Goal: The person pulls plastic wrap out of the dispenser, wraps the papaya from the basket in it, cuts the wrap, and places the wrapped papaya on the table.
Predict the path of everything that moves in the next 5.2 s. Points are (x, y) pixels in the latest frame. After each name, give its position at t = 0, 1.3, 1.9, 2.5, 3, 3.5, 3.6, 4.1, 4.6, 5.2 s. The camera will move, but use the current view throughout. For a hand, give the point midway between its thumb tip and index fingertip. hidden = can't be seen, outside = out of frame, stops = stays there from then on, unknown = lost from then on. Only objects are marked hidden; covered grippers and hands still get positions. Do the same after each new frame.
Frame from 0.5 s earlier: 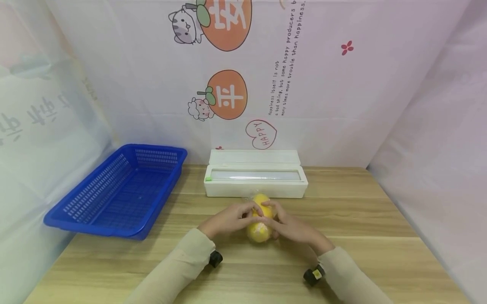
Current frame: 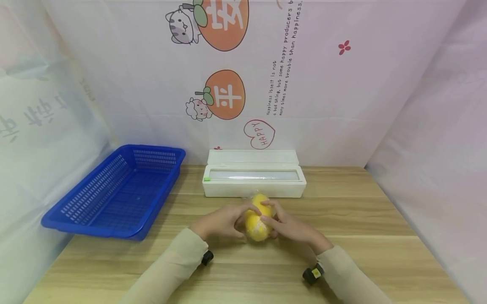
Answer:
left hand: (258, 227) (258, 211) (267, 202) (267, 200) (267, 198) (265, 200) stops

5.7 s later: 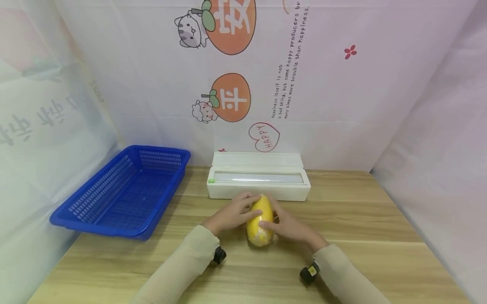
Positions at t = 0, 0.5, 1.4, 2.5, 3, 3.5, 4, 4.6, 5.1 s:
yellow papaya in plastic wrap: (260, 221) (261, 221) (260, 220) (258, 219) (258, 216) stops
left hand: (266, 205) (267, 205) (266, 204) (263, 214) (261, 212) (258, 210) (257, 210) (261, 214) (259, 214)
right hand: (268, 208) (266, 207) (269, 207) (270, 222) (272, 218) (275, 210) stops

